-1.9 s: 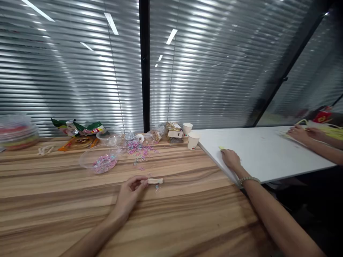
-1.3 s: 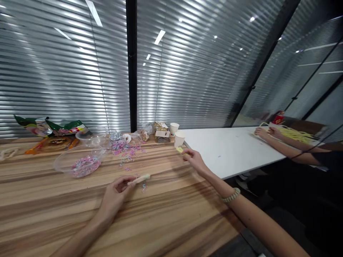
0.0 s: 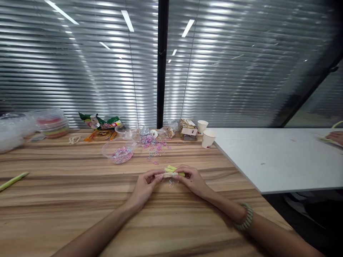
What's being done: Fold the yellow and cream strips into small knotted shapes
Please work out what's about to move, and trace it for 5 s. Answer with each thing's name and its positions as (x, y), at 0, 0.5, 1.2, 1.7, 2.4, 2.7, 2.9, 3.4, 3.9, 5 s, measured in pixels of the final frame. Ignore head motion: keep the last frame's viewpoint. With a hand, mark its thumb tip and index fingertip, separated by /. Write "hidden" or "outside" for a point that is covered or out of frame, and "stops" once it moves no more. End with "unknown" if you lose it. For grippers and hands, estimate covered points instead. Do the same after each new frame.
folded cream strip: (170, 175) (168, 175) (168, 174) (169, 176) (164, 173) (90, 177) (17, 183) outside stops
folded yellow strip: (174, 170) (173, 169) (172, 169) (172, 171) (174, 168) (174, 169) (174, 170) (172, 170) (171, 173) (172, 178)
left hand: (164, 178)/(165, 172) (164, 177)/(165, 172) (162, 174)/(161, 173) (165, 179)/(166, 173) (158, 174)/(159, 171) (93, 176)/(93, 173) (26, 189)/(31, 187) unknown

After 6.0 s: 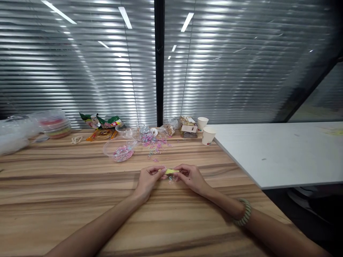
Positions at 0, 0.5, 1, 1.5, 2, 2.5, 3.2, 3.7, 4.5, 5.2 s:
folded yellow strip: (170, 171) (168, 170) (169, 169) (169, 172) (168, 174) (170, 174) (177, 165) (176, 164) (177, 168) (176, 168)
small pink rubber band: hidden hidden hidden hidden hidden hidden (172, 185) (173, 186) (169, 174) (172, 179)
left hand: (168, 170)/(167, 168) (165, 167)/(166, 166) (169, 173)/(167, 167) (169, 173)/(166, 170) (171, 177)/(169, 173) (170, 175)/(169, 173) (173, 182)/(173, 184) (175, 185)/(176, 186) (168, 173)/(168, 175) (173, 179)/(173, 182)
right hand: (175, 173)/(172, 173) (176, 172)/(174, 173) (175, 172)/(174, 171) (174, 175)/(173, 173) (173, 178)/(165, 172) (172, 178)/(165, 173) (178, 170)/(172, 159) (179, 173)/(172, 174) (174, 176)/(171, 176) (174, 176)/(172, 179)

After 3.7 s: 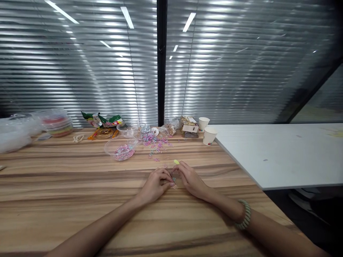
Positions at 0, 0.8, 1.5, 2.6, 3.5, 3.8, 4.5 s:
folded yellow strip: (177, 163) (178, 167) (176, 167) (174, 165) (171, 173) (171, 172) (172, 170)
small pink rubber band: (174, 185) (170, 173) (173, 178) (165, 169) stops
left hand: (176, 185)/(176, 185) (169, 172)/(169, 174) (174, 178)/(174, 181) (166, 169)/(168, 164) (169, 172)/(169, 171) (168, 172)/(168, 171) (168, 172)/(169, 167)
right hand: (180, 173)/(173, 174) (174, 175)/(172, 175) (175, 176)/(173, 178) (177, 174)/(169, 173) (174, 179)/(168, 164) (175, 174)/(169, 176) (175, 173)/(170, 172)

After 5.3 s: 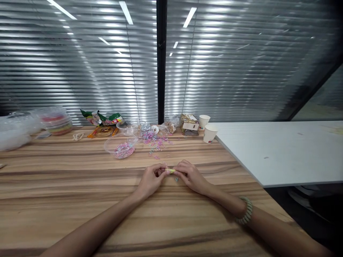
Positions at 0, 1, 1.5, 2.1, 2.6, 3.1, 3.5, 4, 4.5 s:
folded yellow strip: (172, 171) (174, 164) (175, 162) (172, 173) (171, 170) (172, 171) (172, 170) (170, 172) (174, 169)
small pink rubber band: (168, 171) (173, 169) (175, 170) (168, 170) stops
left hand: (170, 171)/(170, 171) (171, 176)/(177, 173) (174, 176)/(177, 183) (170, 167)/(167, 174) (167, 164)/(166, 173) (169, 166)/(172, 170) (167, 165)/(170, 169) (167, 164)/(170, 168) (171, 171)/(169, 167)
right hand: (175, 173)/(171, 175) (179, 167)/(175, 168) (180, 164)/(178, 169) (178, 173)/(173, 173) (178, 172)/(173, 171) (178, 174)/(174, 174) (176, 172)/(174, 173) (177, 174)/(174, 175) (175, 173)/(175, 168)

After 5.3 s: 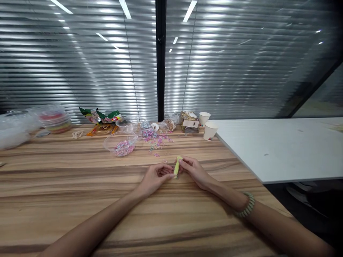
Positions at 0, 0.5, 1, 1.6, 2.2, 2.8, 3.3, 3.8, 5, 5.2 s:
small pink rubber band: (175, 175) (184, 174) hidden hidden hidden hidden hidden hidden hidden hidden
small blue rubber band: (177, 177) (177, 177) (176, 181) (171, 172) (172, 169) (173, 171) (171, 168) (167, 166) (168, 169) (168, 169)
left hand: (175, 176)/(174, 173) (177, 181)/(180, 177) (177, 182)/(180, 184) (173, 172)/(171, 171) (173, 171)/(173, 167) (174, 173)/(173, 174) (170, 170)/(175, 167) (170, 168)/(169, 161) (169, 169)/(170, 169) (169, 168)/(169, 167)
right hand: (179, 161)/(178, 167) (179, 159)/(181, 165) (175, 165)/(178, 169) (173, 174)/(174, 172) (174, 170)/(173, 171) (175, 170)/(173, 171) (173, 170)/(174, 172) (174, 168)/(169, 172) (172, 175)/(167, 167) (173, 174)/(169, 172)

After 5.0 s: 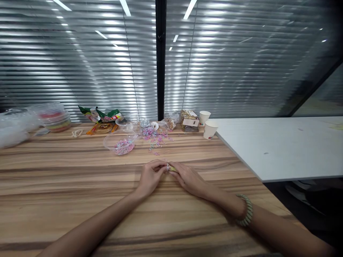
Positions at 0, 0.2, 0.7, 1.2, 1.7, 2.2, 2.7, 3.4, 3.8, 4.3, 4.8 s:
folded yellow strip: (173, 168) (171, 169) (171, 165) (171, 166) (176, 160) (177, 159) (170, 168) (171, 167) (169, 173) (170, 167) (171, 161)
left hand: (169, 168)/(170, 167) (169, 166)/(169, 166) (172, 170)/(171, 162) (173, 170)/(172, 164) (172, 167)/(175, 171) (172, 166)/(173, 173) (169, 162)/(169, 168) (169, 162)/(172, 166) (165, 159)/(166, 153) (173, 169)/(172, 165) (168, 164)/(166, 160)
right hand: (172, 173)/(167, 165) (173, 172)/(169, 170) (177, 169)/(173, 171) (177, 169)/(174, 171) (179, 163)/(177, 167) (179, 164)/(178, 167) (176, 170)/(171, 169) (177, 169)/(175, 171) (176, 172)/(172, 174) (175, 170)/(172, 170) (177, 165)/(175, 161)

